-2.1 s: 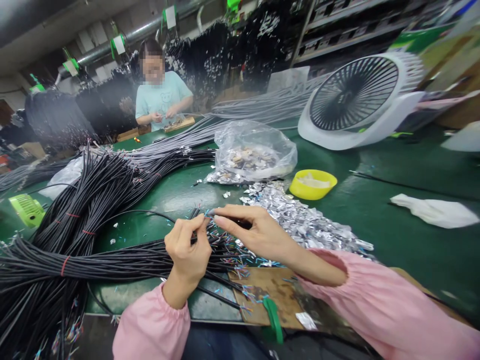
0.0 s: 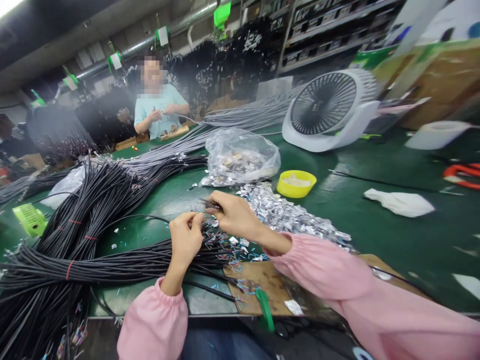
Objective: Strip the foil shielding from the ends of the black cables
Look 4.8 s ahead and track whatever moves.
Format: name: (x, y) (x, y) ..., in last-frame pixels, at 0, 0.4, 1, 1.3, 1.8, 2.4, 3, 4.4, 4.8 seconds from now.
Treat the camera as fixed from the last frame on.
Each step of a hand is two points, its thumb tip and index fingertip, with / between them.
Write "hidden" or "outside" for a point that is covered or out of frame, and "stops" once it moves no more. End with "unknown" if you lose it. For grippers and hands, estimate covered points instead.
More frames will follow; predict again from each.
small dark thread snips: (212, 206) (217, 203) (218, 206) (228, 202) (234, 193) (226, 208) (222, 220) (224, 204) (229, 207)
right hand: (212, 211)/(209, 212) (219, 202)/(215, 203) (204, 216)/(211, 215) (210, 204)/(215, 206) (226, 198)/(223, 202) (209, 208)/(216, 219) (206, 215)/(201, 218) (206, 213)/(206, 215) (209, 209)/(203, 199)

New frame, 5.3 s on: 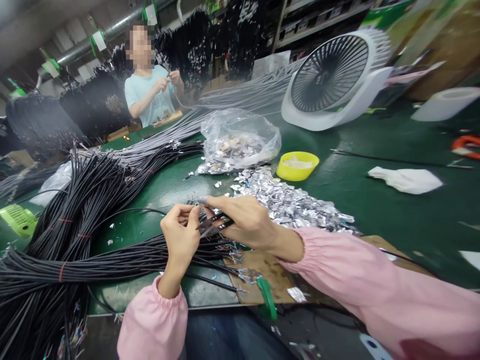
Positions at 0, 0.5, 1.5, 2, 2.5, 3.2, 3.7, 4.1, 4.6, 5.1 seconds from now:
black cable bundle with red tie: (107, 269) (107, 269) (107, 269) (107, 269) (107, 269) (112, 264) (97, 265) (87, 251) (110, 234) (102, 257)
small dark thread snips: (215, 225) (226, 205) (222, 215) (222, 187) (213, 199) (212, 201) (218, 192) (216, 194) (226, 206) (224, 211)
left hand: (199, 206)/(198, 213) (199, 205)/(197, 214) (186, 197)/(189, 209) (184, 217)/(186, 218) (192, 217)/(190, 219) (118, 275)/(122, 241) (102, 281)/(107, 268) (79, 282)/(83, 269) (129, 247)/(121, 235) (119, 262)/(110, 246)
right hand: (215, 209)/(197, 204) (211, 205)/(199, 189) (213, 214)/(192, 200) (216, 192)/(203, 176) (214, 202)/(201, 198) (219, 207)/(206, 206) (220, 194)/(212, 191) (221, 199)/(212, 196) (218, 208)/(216, 217) (217, 216)/(223, 229)

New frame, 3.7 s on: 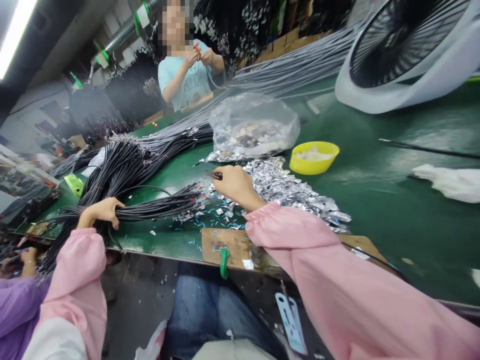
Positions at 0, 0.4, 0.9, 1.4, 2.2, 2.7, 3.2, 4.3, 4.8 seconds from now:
black cable bundle with red tie: (116, 213) (110, 202) (127, 197) (123, 213) (112, 200) (105, 191) (105, 191) (118, 186) (116, 203)
small dark thread snips: (215, 175) (214, 177) (220, 188) (218, 193) (215, 193) (213, 192) (223, 180) (216, 187) (216, 186)
left hand: (118, 223)/(123, 218) (104, 217)/(108, 213) (138, 208)/(135, 200) (134, 218)/(129, 207) unknown
right hand: (216, 177)/(212, 174) (216, 181)/(212, 179) (212, 189)/(211, 196) (212, 196)/(215, 207) (212, 196)/(211, 196) (213, 195)/(210, 195) (220, 183)/(218, 180) (219, 189)/(214, 192) (217, 190)/(212, 191)

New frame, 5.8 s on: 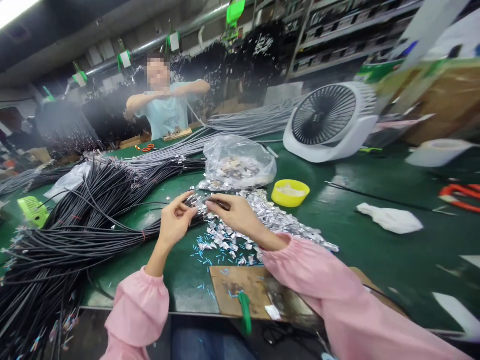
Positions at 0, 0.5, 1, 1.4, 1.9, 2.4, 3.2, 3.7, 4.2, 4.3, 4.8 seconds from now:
small dark thread snips: (220, 203) (224, 215) (228, 216) (228, 219) (227, 218) (227, 219) (233, 230) (224, 226) (218, 211) (219, 209) (227, 211)
single black cable: (116, 223) (121, 220) (123, 219) (122, 219) (122, 219) (122, 218) (123, 220) (126, 217) (121, 218) stops
left hand: (196, 207)/(195, 193) (201, 218)/(203, 215) (202, 218)/(204, 214) (197, 216)/(205, 225) (198, 212)/(200, 216) (200, 214)/(201, 217) (205, 227)/(211, 235) (213, 239)/(211, 243) (209, 226)/(202, 231) (205, 221)/(203, 227) (198, 213)/(198, 216)
right hand: (205, 205)/(200, 209) (208, 212)/(206, 216) (213, 212)/(208, 212) (215, 215)/(205, 215) (209, 211)/(204, 210) (209, 213)/(203, 215) (226, 231)/(222, 238) (224, 238)/(228, 243) (214, 228)/(220, 229) (213, 226)/(221, 228) (213, 208)/(211, 211)

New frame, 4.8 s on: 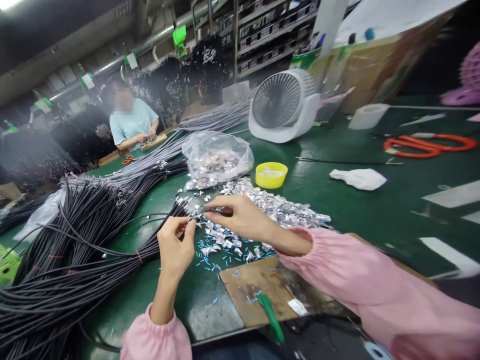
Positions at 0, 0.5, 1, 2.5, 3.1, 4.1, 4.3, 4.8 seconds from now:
small dark thread snips: (221, 211) (218, 220) (219, 208) (218, 212) (219, 223) (223, 221) (221, 216) (214, 215)
left hand: (192, 220)/(193, 223) (200, 230)/(203, 234) (193, 229)/(197, 238) (195, 229)/(200, 235) (182, 228)/(191, 233) (188, 223)/(196, 234) (194, 226)/(198, 230) (195, 225)/(201, 232)
right hand: (206, 211)/(205, 215) (206, 220)/(203, 225) (197, 220)/(212, 229) (205, 224)/(213, 230) (200, 222)/(193, 228) (203, 217)/(200, 224) (199, 217)/(204, 218) (200, 222)/(204, 223)

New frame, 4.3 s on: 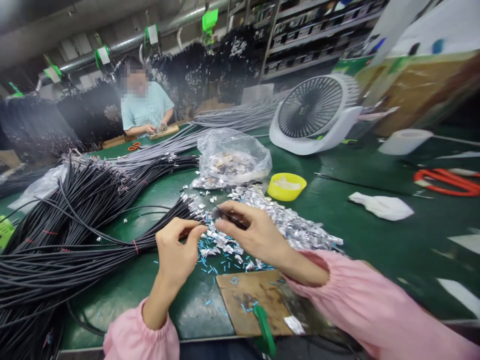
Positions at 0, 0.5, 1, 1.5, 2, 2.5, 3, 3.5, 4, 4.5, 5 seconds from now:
small dark thread snips: (234, 219) (225, 216) (233, 197) (234, 206) (231, 213) (224, 216) (251, 185) (230, 210) (230, 214) (220, 207) (228, 210)
left hand: (200, 224)/(203, 228) (201, 223)/(206, 232) (205, 224)/(202, 231) (202, 224)/(203, 226) (203, 225)/(205, 228) (203, 224)/(206, 229) (200, 220)/(202, 239) (202, 221)/(204, 231) (201, 221)/(201, 228) (190, 218)/(193, 224) (196, 222)/(202, 232)
right hand: (210, 216)/(213, 218) (209, 221)/(212, 222) (219, 203)/(219, 205) (209, 212)/(213, 212) (207, 215)/(215, 219) (204, 220)/(215, 219) (227, 195)/(229, 199) (209, 215)/(209, 208) (209, 217)/(203, 210) (200, 211)/(195, 203) (205, 217)/(196, 207)

